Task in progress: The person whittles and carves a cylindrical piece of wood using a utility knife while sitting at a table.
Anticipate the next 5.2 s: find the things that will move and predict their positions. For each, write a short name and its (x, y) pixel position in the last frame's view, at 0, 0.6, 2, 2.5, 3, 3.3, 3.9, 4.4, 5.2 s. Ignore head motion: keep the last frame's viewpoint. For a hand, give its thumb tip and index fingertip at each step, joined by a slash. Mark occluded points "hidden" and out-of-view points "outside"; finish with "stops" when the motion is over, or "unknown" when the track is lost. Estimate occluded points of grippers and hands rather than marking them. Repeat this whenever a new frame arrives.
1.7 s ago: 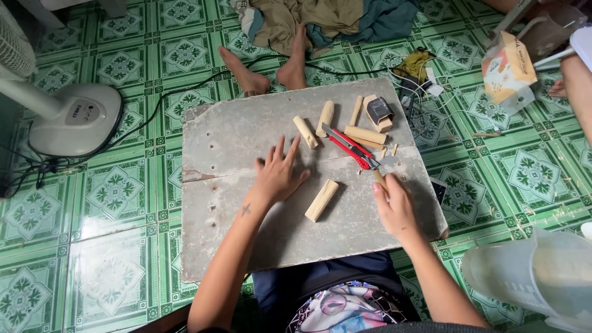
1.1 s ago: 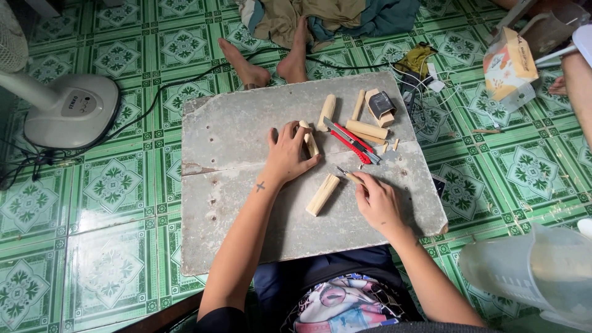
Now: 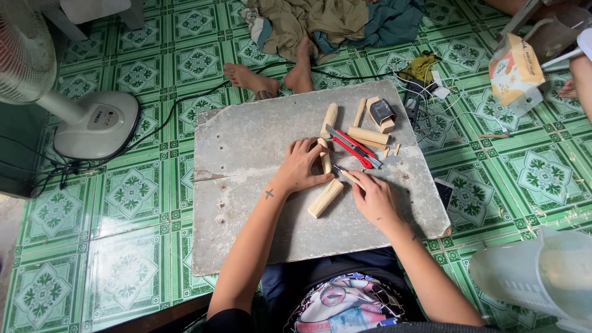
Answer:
left hand: (333, 178)/(327, 153) (335, 179)/(336, 153) (334, 175)/(320, 135) (338, 182)/(325, 138) stops
right hand: (354, 186)/(348, 175) (353, 185)/(348, 174) (354, 187)/(348, 174) (353, 185)/(345, 171) (350, 184)/(338, 170) stops

